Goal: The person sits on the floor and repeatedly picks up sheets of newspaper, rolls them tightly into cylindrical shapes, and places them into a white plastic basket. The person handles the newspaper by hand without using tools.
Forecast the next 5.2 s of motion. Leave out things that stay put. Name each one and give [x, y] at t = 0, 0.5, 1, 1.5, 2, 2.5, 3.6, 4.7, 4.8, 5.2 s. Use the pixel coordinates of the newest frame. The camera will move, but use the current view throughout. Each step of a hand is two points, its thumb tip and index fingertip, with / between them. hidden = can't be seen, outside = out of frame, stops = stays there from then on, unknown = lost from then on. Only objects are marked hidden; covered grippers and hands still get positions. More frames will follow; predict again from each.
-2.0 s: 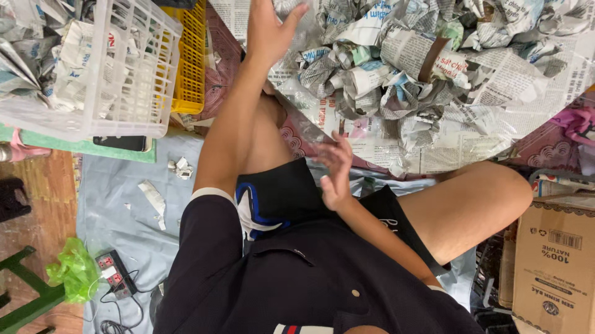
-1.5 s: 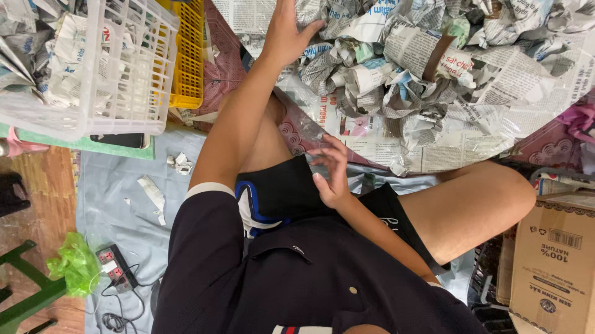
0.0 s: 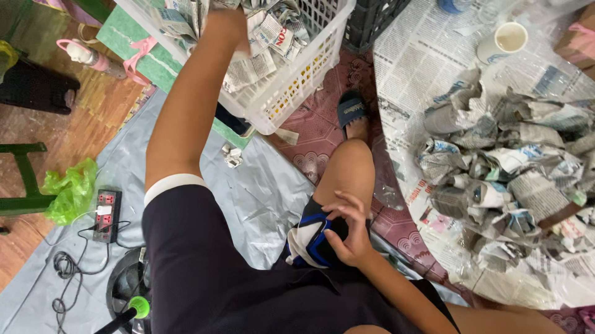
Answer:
torn newspaper sheet with blue headline: [247, 69] [254, 63] hidden [472, 307] outside outside [467, 268] [433, 169] [427, 162] [431, 161]
left hand: [243, 58]/[237, 46] [250, 78]/[236, 72] [269, 75]/[289, 48] [408, 272]/[463, 262] [376, 247]/[379, 221] [375, 273]/[380, 247] [399, 225]/[407, 187] [421, 210]/[427, 173] [419, 209]/[426, 171] [417, 203]/[421, 167]
right hand: [327, 229]/[341, 205] [322, 222]/[332, 196] [372, 229]/[378, 211] [400, 237]/[394, 213] [413, 234]/[406, 218] [429, 230]/[420, 216] [419, 185]/[429, 171] [477, 8]/outside [476, 7]/outside unknown

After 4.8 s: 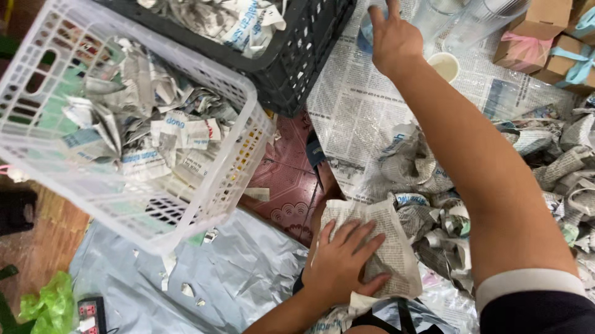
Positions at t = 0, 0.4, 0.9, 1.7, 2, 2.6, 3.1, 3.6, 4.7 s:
torn newspaper sheet with blue headline: [372, 250] [370, 254] [373, 248] [356, 291] [371, 296] [367, 295] [363, 292] [370, 318] [368, 317]
small clear glass item: hidden hidden [357, 152] [321, 309] [384, 255] hidden hidden hidden hidden
left hand: [386, 280]/[381, 236] [382, 272]/[376, 233] [380, 279]/[383, 242] [362, 309]/[369, 290] [365, 327]/[378, 312] [368, 274]/[354, 250] [363, 292]/[363, 279] [360, 296]/[366, 290] [350, 308]/[355, 309]

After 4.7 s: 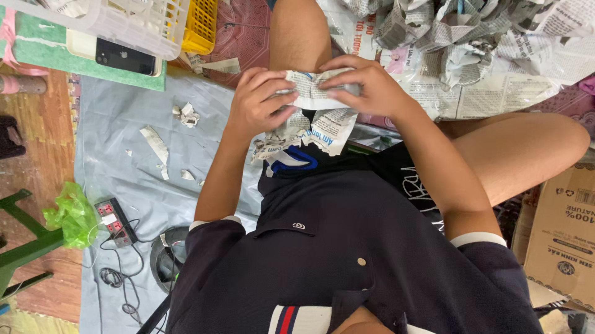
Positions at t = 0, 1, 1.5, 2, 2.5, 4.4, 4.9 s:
torn newspaper sheet with blue headline: [311, 107] [300, 107] [302, 119] [306, 139] [299, 141] hidden hidden
left hand: [292, 103]/[293, 96] [289, 105]/[292, 89] [284, 120]/[297, 100] [288, 142]/[294, 134] [284, 147]/[274, 126] unknown
right hand: [330, 101]/[321, 86] [320, 100]/[315, 87] [328, 121]/[316, 100] [330, 146]/[320, 133] [318, 149]/[323, 129] [454, 57]/[451, 16] [420, 67]/[415, 34]

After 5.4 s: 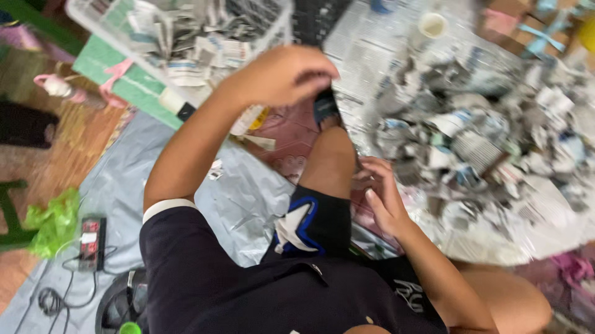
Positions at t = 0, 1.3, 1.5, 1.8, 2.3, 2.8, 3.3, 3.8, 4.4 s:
long newspaper strip printed SAIGON 7: [232, 52] [258, 12] [337, 152] [392, 215] [409, 245] [387, 233] [412, 218] [386, 220] [342, 198]
small newspaper scrap with colour print: hidden hidden hidden hidden [351, 202] [352, 208] [339, 210] [297, 200] hidden
left hand: [324, 86]/[334, 78] [244, 35]/[237, 29] [318, 150]/[325, 144] [382, 226]/[393, 204] [357, 196]/[366, 196] [373, 214]/[372, 213] [353, 220]/[351, 216] [313, 210]/[315, 206] [352, 214]/[360, 191]
right hand: [368, 193]/[365, 164] [308, 182]/[308, 158] [348, 177]/[346, 153] [383, 217]/[384, 214] [410, 250]/[407, 237] [402, 228]/[389, 230] [450, 223]/[437, 206] [450, 221]/[438, 211] [353, 151]/[358, 149]

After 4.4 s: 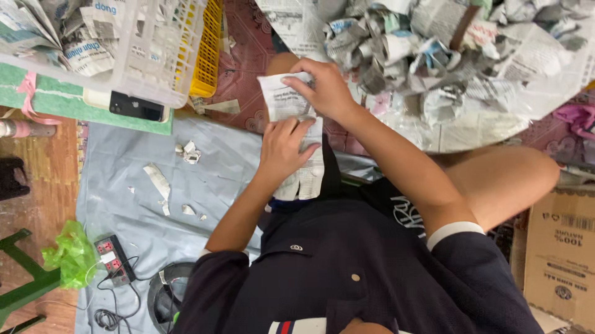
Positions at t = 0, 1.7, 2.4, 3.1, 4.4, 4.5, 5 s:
long newspaper strip printed SAIGON 7: [296, 135] [291, 118] [296, 140] stops
left hand: [318, 146]/[314, 119] [292, 128]/[293, 111] [293, 125]/[294, 99] [310, 129]/[299, 112] [309, 129]/[304, 121] [303, 125]/[298, 115] [284, 117]/[287, 112]

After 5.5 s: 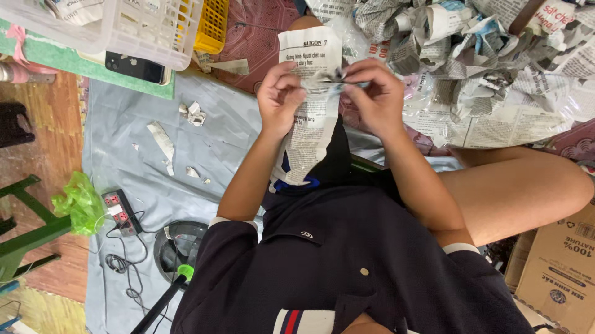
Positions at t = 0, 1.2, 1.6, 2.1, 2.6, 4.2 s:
long newspaper strip printed SAIGON 7: [311, 111] [311, 111] [311, 111] [311, 111] [318, 99] outside
small newspaper scrap with colour print: [330, 83] [321, 98] [343, 87] [305, 111] [317, 107] hidden
left hand: [306, 93]/[295, 70] [324, 103]/[318, 101] [297, 85]/[294, 84] [312, 95]/[306, 86] [303, 106]/[287, 67] [105, 9]/[89, 3]
right hand: [343, 87]/[347, 81] [329, 118]/[337, 93] [390, 64]/[388, 58] [324, 143]/[312, 124] [322, 100]/[350, 59] [258, 108]/[246, 88]

